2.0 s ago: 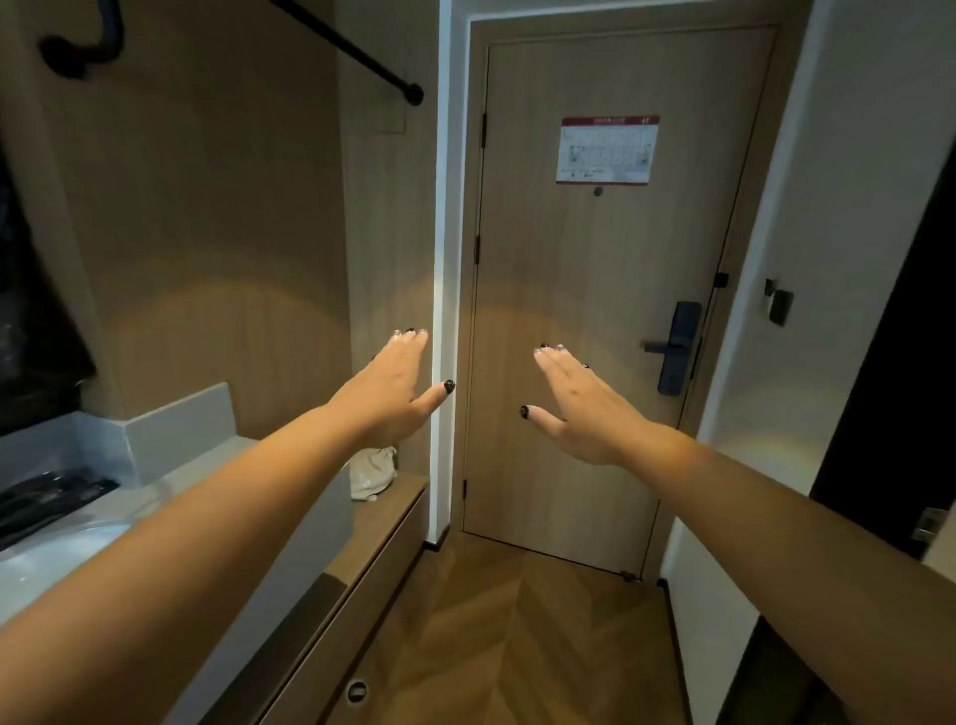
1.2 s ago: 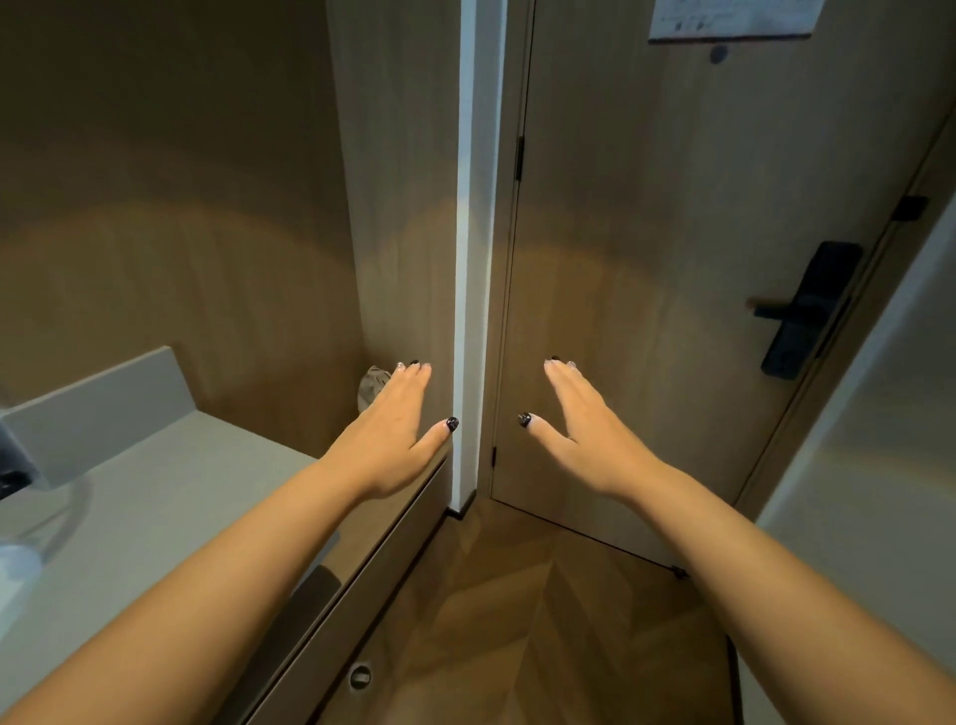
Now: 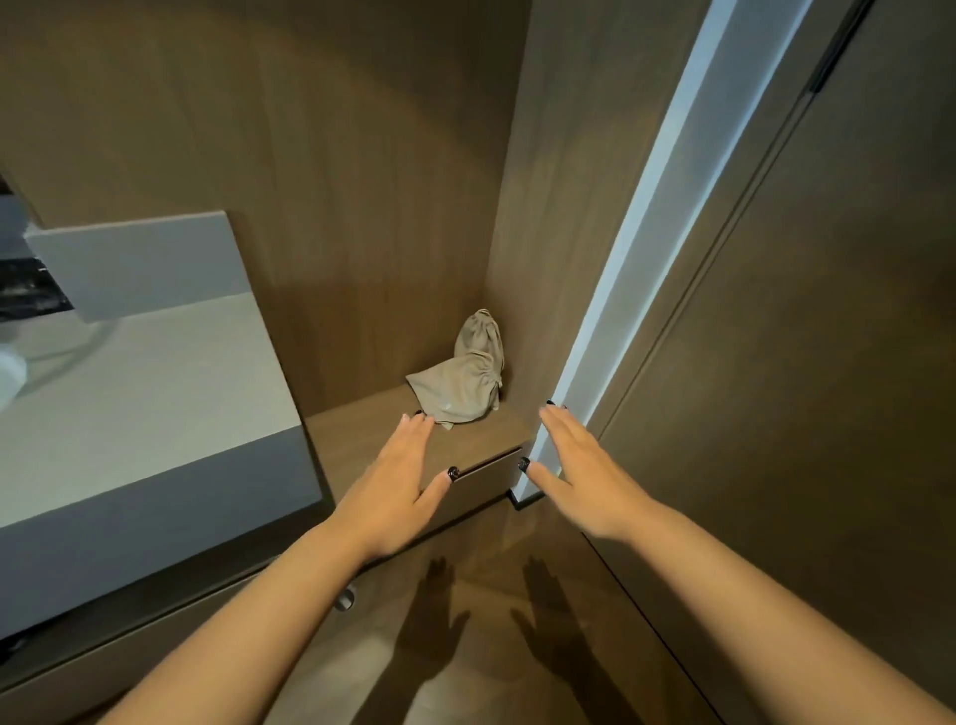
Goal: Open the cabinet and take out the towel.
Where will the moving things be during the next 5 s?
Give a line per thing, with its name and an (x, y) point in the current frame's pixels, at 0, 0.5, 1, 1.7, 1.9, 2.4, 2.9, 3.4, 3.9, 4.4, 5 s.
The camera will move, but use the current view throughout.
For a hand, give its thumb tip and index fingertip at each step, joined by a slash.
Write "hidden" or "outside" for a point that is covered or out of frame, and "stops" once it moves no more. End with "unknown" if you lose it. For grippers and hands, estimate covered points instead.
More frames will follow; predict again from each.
wooden drop-down cabinet door: (456, 499) (456, 499) (456, 499) (456, 499) (456, 499) (423, 512) (425, 522) (439, 547) (435, 569) (432, 568) (439, 573)
left hand: (451, 466)/(430, 407) (448, 454)/(424, 411) (441, 487)/(416, 459) (420, 536)/(413, 517) (419, 537)/(411, 518) (412, 525)/(401, 506) (409, 535)/(403, 516) (430, 570)/(425, 543) (432, 632)/(436, 582) (425, 633)/(433, 586) (426, 588)/(417, 566)
right hand: (521, 456)/(538, 398) (496, 439)/(495, 402) (488, 468)/(480, 445) (453, 507)/(446, 490) (446, 511)/(441, 496) (456, 500)/(454, 484) (446, 505)/(445, 490) (468, 545)/(457, 528) (478, 599)/(452, 570) (476, 602)/(450, 570) (437, 512)/(442, 492)

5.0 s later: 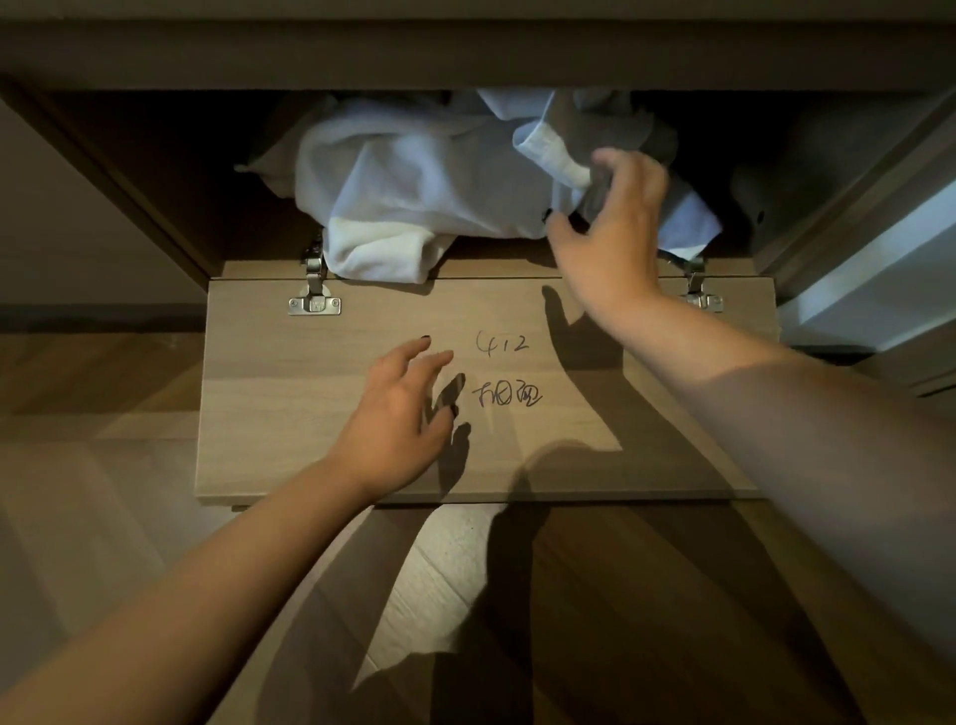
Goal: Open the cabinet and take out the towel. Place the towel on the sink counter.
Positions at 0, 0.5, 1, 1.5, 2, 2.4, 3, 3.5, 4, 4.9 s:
white towel: (433, 179) (472, 200) (523, 318) (508, 329) (549, 300) (559, 287) hidden hidden hidden hidden
left hand: (445, 408)/(445, 348) (446, 303)/(449, 280) (536, 269)/(509, 286) (530, 344)/(557, 315) (442, 320)/(441, 210) (490, 248)/(479, 209) unknown
right hand: (552, 219)/(592, 167) (586, 252)/(581, 264) (610, 333)/(598, 376) (553, 352)/(546, 231) (675, 333)/(664, 295) (653, 217)/(676, 159) unknown

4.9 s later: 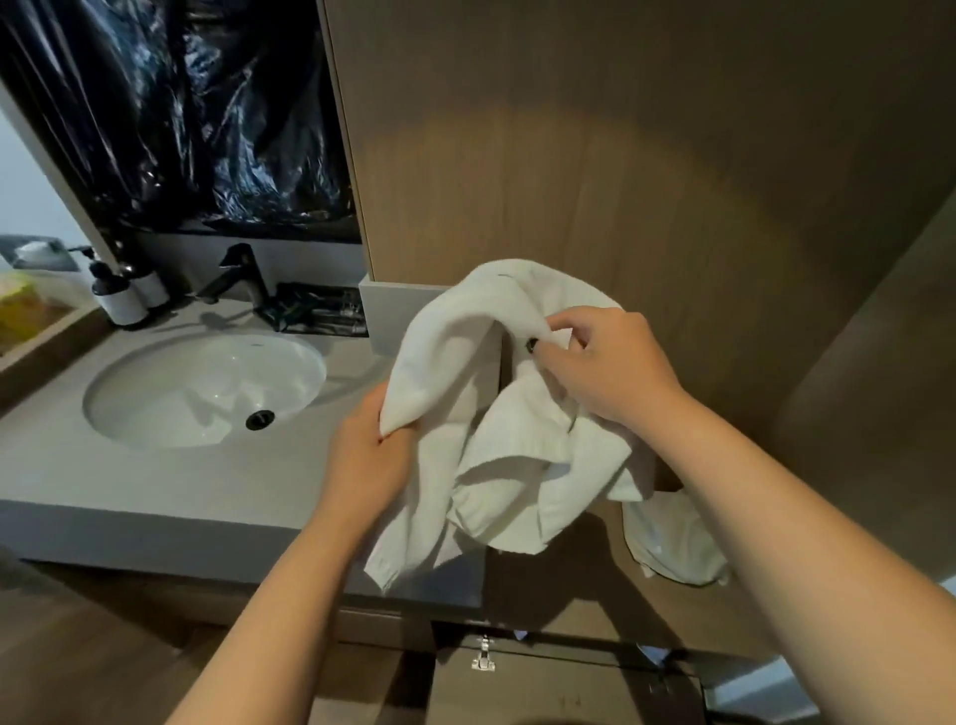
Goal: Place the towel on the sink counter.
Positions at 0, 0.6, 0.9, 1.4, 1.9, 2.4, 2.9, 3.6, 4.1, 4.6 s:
white towel: (493, 411) (365, 331) (374, 379) (391, 388) (377, 392) (408, 384) (421, 370) (424, 367) (429, 375) (429, 375)
left hand: (406, 412)/(425, 371) (306, 317)/(307, 296) (348, 343)/(324, 303) (378, 366)/(365, 325) (303, 423)/(341, 371) (370, 430)/(407, 357) (389, 393)/(393, 334) (411, 396)/(427, 345) (416, 409)/(419, 341) (516, 495)/(502, 405)
right hand: (540, 337)/(536, 344) (430, 238)/(430, 232) (397, 357)/(425, 328) (417, 372)/(430, 348) (419, 376)/(430, 356) (368, 427)/(420, 382) (438, 414)/(445, 384) (413, 384)/(443, 334) (441, 417)/(468, 356) (574, 504)/(586, 426)

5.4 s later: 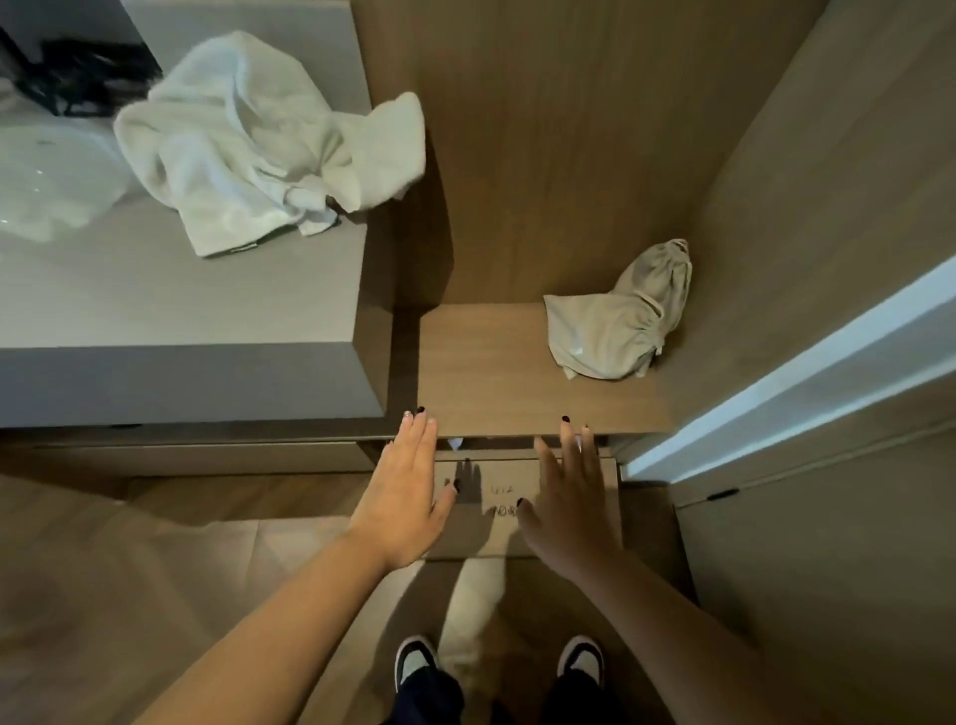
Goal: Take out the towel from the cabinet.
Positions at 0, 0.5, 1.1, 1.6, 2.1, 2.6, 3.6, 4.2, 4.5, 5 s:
white towel: (562, 441) (562, 441) (562, 441) (562, 441) (544, 444) (548, 491) (532, 475) (527, 483) (528, 488) (542, 506)
left hand: (456, 477)/(432, 410) (485, 505)/(469, 466) (488, 463)/(479, 432) (507, 463)/(503, 436) (503, 472)/(498, 436) (544, 493)/(546, 465) (513, 488)/(524, 469) (515, 460)/(521, 460) (522, 478)/(522, 470) (476, 449)/(465, 439)
right hand: (515, 493)/(535, 435) (512, 512)/(532, 472) (521, 460)/(525, 433) (570, 449)/(580, 441) (568, 446)/(563, 448) (551, 491)/(545, 492) (552, 487)/(558, 482) (532, 489)/(539, 476) (540, 494)/(531, 471) (541, 500)/(541, 465)

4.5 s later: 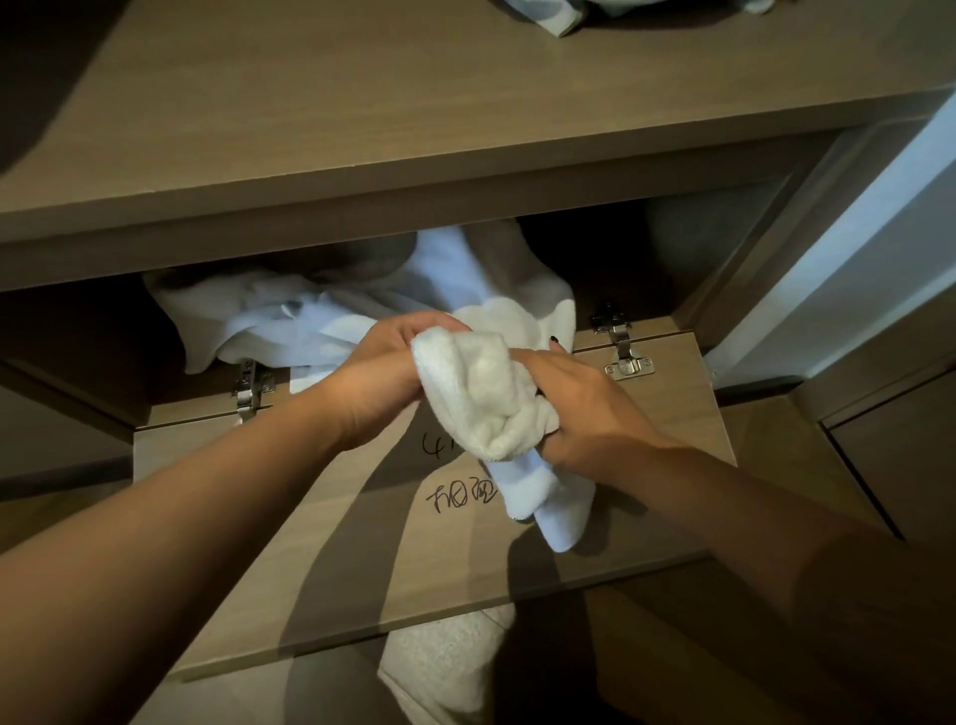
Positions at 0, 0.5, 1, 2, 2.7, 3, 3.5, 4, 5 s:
white towel: (493, 389) (548, 447) (548, 454) (518, 435) (610, 356) (596, 327) (624, 376) (647, 432) (606, 408)
white towel: (291, 311) (334, 300) (337, 307) (301, 343) (386, 338) (394, 340) (393, 326) (399, 420) (421, 470)
left hand: (475, 370)/(473, 356) (369, 355)/(337, 336) (416, 341)/(401, 340) (388, 344)/(394, 333) (346, 374)/(317, 333) (350, 360)/(313, 323) (320, 216)/(340, 191) (401, 278)/(460, 245) (481, 377)/(416, 261)
right hand: (538, 417)/(499, 353) (543, 439)/(529, 352) (509, 455)/(531, 347) (503, 404)/(461, 366) (623, 283)/(647, 240) (619, 291)/(627, 228) (640, 345)/(649, 254) (619, 400)/(618, 285) (620, 336)/(615, 276)

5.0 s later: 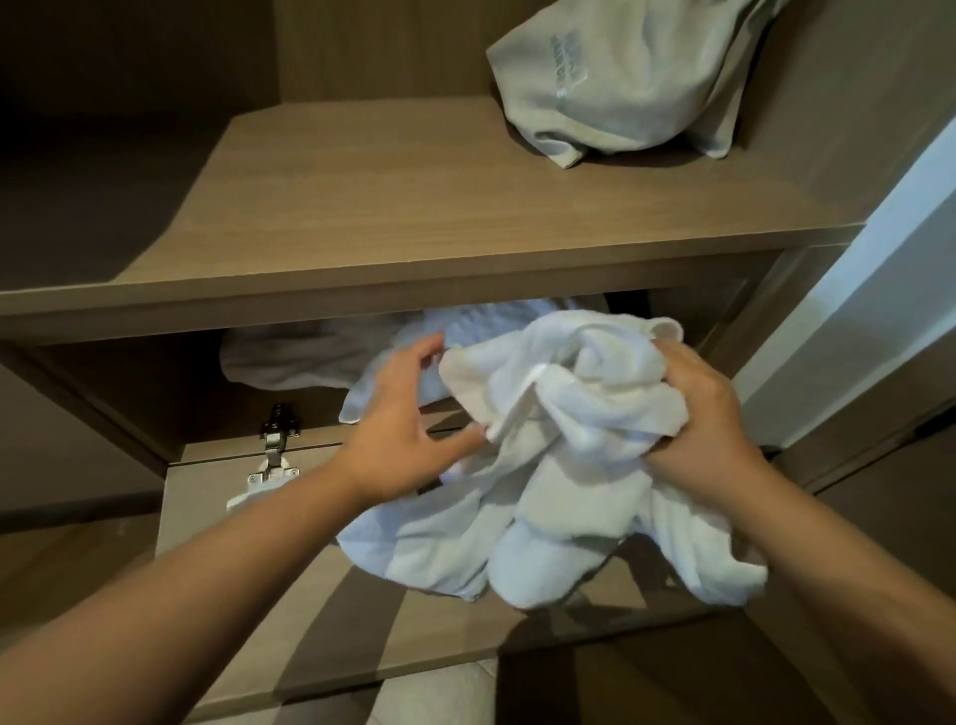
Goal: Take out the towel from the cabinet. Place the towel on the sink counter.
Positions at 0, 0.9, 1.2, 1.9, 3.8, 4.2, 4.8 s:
white towel: (597, 456) (601, 502) (584, 501) (592, 491) hidden hidden hidden
white towel: (448, 501) (404, 408) (399, 400) (405, 381) hidden hidden hidden
left hand: (495, 429)/(444, 330) (456, 382)/(437, 400) (467, 451)/(452, 401) (468, 379)/(454, 314) unknown
right hand: (610, 400)/(606, 352) (625, 535)/(601, 486) (537, 462)/(521, 446) (590, 511)/(572, 471) unknown

